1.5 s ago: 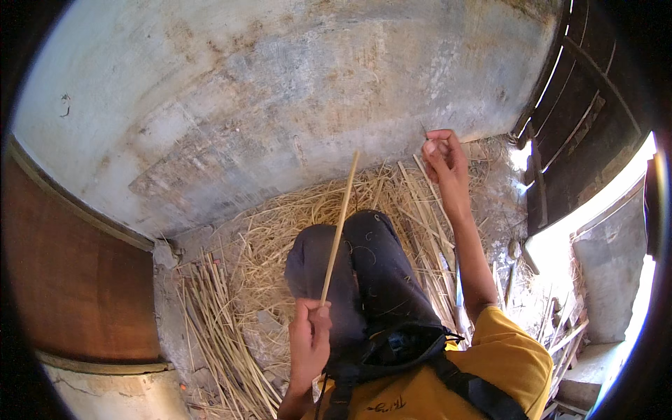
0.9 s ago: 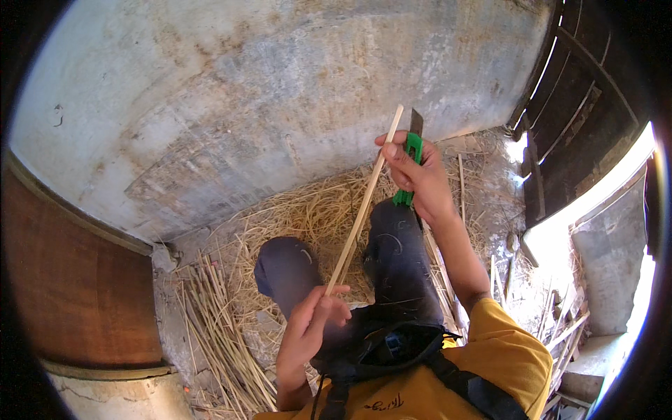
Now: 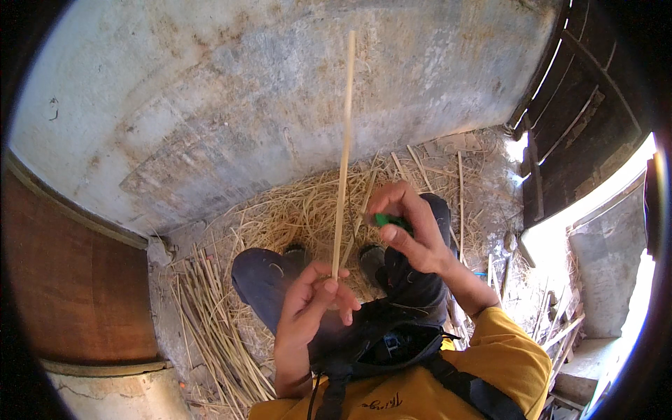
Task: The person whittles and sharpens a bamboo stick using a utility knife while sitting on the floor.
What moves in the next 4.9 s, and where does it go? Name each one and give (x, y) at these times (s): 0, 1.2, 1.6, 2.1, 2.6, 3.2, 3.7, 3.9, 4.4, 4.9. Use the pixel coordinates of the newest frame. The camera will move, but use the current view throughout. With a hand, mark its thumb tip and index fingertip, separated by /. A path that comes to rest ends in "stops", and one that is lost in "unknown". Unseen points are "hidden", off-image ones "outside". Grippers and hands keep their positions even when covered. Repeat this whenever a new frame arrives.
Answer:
thin bamboo stick: (344, 157) (333, 153) (333, 156) (339, 161) (351, 178) (353, 189) (356, 181) (357, 182) (346, 173) (353, 174)
green utility knife: (388, 220) (373, 240) (371, 240) (375, 227) (385, 200) (392, 184) (386, 192) (389, 194) (364, 234) (380, 218)
left hand: (330, 279)/(344, 273) (334, 279)/(338, 279) (332, 281)/(336, 281) (334, 283)/(338, 282) (337, 292)/(340, 292) (337, 298)/(341, 296) (340, 262)/(329, 249) (342, 260)/(334, 252) (334, 254)/(327, 248) (337, 260)/(334, 247)
right hand: (381, 227)/(380, 201) (351, 256)/(360, 239) (352, 254)/(360, 239) (355, 240)/(362, 223) (367, 200)/(376, 190) (366, 183)/(357, 168) (352, 204)/(353, 192) (353, 210)/(354, 194) (354, 244)/(354, 226) (356, 229)/(365, 209)

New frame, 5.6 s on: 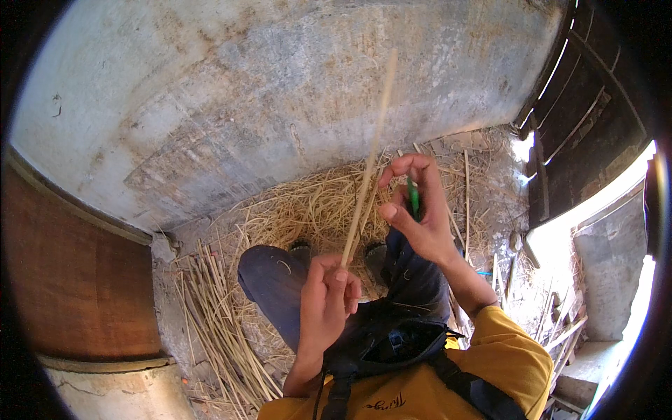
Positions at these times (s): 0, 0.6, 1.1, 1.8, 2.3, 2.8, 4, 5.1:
thin bamboo stick: (370, 164) (347, 146) (346, 145) (354, 151) (358, 171) (346, 185) (330, 215) (348, 170)
green utility knife: (414, 196) (373, 245) (378, 242) (379, 236) (387, 214) (377, 200) (394, 156) (372, 231)
left hand: (343, 270)/(347, 263) (341, 269)/(348, 266) (342, 270)/(344, 266) (341, 272)/(341, 269) (342, 288)/(340, 280) (333, 291)/(331, 283) (326, 301)/(324, 298) (336, 266)/(336, 263)
right hand: (379, 204)/(394, 169) (358, 263)/(361, 236) (357, 258)/(366, 239) (357, 250)/(366, 232) (364, 219)/(375, 203) (358, 206)/(365, 190) (376, 145)/(369, 141) (359, 240)/(364, 220)

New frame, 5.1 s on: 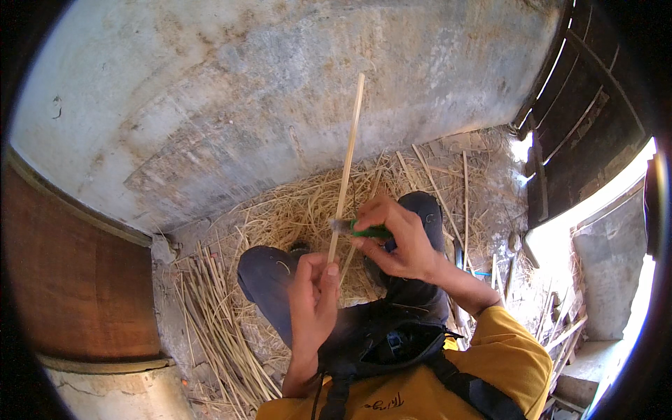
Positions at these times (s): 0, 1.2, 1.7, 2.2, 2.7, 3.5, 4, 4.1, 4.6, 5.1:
thin bamboo stick: (346, 171) (350, 172) (341, 179) (341, 216) (340, 177) (343, 168) (344, 170) (349, 176) (345, 176) (352, 184)
green utility knife: (370, 231) (369, 235) (363, 233) (424, 132) (368, 244) (367, 249) (369, 243) (381, 229) (370, 244) (380, 229)
left hand: (334, 266)/(335, 264) (330, 267)/(330, 271) (326, 273)/(323, 273) (326, 301)/(323, 304) (328, 276)/(325, 274) (331, 269)/(328, 271) (331, 272)/(327, 271) (334, 275)/(330, 274) (331, 274)/(329, 274) (335, 282)/(330, 282)
right hand: (357, 241)/(362, 220) (362, 248)/(358, 245) (358, 246)/(353, 245) (421, 139)/(424, 132) (351, 253)/(361, 236) (347, 269)/(357, 256) (352, 258)/(365, 249) (357, 244)/(370, 234) (351, 259)/(361, 249) (358, 236)/(370, 228)

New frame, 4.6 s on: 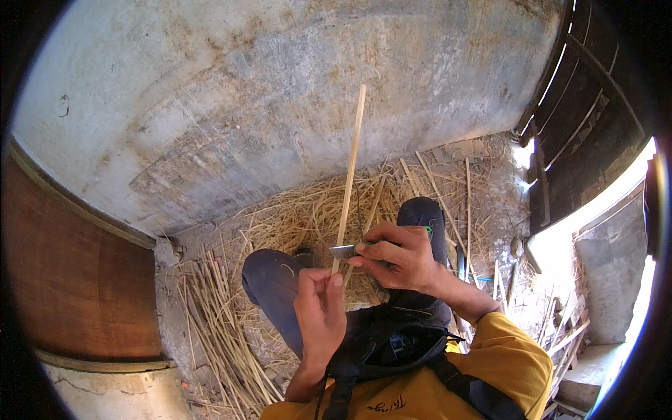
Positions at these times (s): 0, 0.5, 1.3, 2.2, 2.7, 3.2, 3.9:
thin bamboo stick: (350, 181) (356, 189) (340, 197) (332, 224) (296, 225) (350, 193) (347, 176)
green utility knife: (374, 247) (384, 232) (371, 220) (378, 170) (410, 129) (388, 186) (389, 197)
left hand: (336, 276)/(333, 276) (339, 284)/(334, 284) (329, 289)/(326, 289) (321, 308)/(317, 308) (299, 306)/(298, 302) (330, 280)/(335, 274) (327, 281)/(338, 281)
right hand: (354, 262)/(365, 251) (362, 239)/(374, 231) (351, 231)/(363, 225) (361, 170)/(365, 167) (404, 134)/(407, 124) (360, 198)/(354, 179) (371, 204)/(382, 182)

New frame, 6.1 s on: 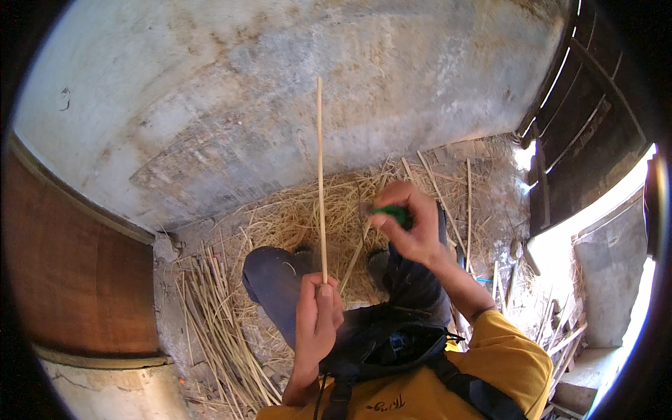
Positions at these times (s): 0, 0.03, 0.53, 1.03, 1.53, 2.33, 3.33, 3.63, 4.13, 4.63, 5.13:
thin bamboo stick: (321, 181) (322, 178) (341, 170) (360, 188) (347, 168) (352, 201) (355, 203) (349, 188) (350, 189) (344, 184) (350, 190)
green utility knife: (393, 214) (388, 223) (372, 250) (395, 204) (372, 255) (390, 193) (391, 191) (391, 191) (385, 228) (373, 241) (379, 237)
left hand: (327, 285)/(334, 287) (327, 283)/(335, 285) (337, 280)/(340, 282) (349, 293)/(346, 291) (341, 279)/(335, 279) (343, 297)/(338, 298) (339, 271)/(332, 259) (336, 259)/(336, 252) (335, 258)/(347, 256) (340, 260)/(347, 260) (340, 264)/(344, 268)
right hand: (371, 217)/(382, 206) (364, 229)/(375, 217) (352, 272)/(358, 260) (375, 208)/(384, 203) (353, 276)/(362, 265) (367, 193)/(379, 187) (366, 186)/(361, 187) (375, 194)/(367, 177) (369, 234)/(374, 215) (357, 260)/(359, 242) (363, 251)/(363, 242)

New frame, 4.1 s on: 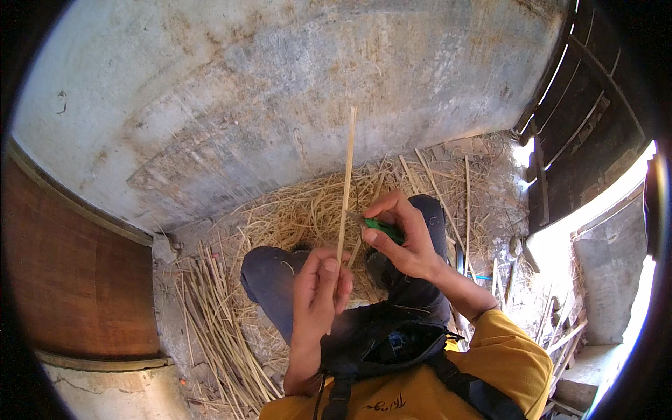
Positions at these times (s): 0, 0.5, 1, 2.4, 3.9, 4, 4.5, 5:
thin bamboo stick: (346, 189) (340, 184) (346, 190) (334, 199) (338, 233) (343, 228) (359, 221) (352, 207)
green utility knife: (382, 228) (370, 242) (376, 237) (367, 245) (411, 146) (389, 162) (397, 194) (369, 243)
left hand: (332, 259)/(344, 256) (337, 261)/(344, 260) (337, 265)/(341, 268) (328, 271)/(345, 275) (331, 295)/(334, 300) (334, 293)/(337, 294) (340, 278)/(342, 275) (337, 271)/(338, 273)
right hand: (366, 234)/(370, 215) (354, 261)/(356, 242) (360, 251)/(360, 242) (353, 255)/(350, 238) (401, 143)/(403, 134) (383, 162)/(381, 151) (366, 200)/(358, 189) (357, 259)/(368, 245)

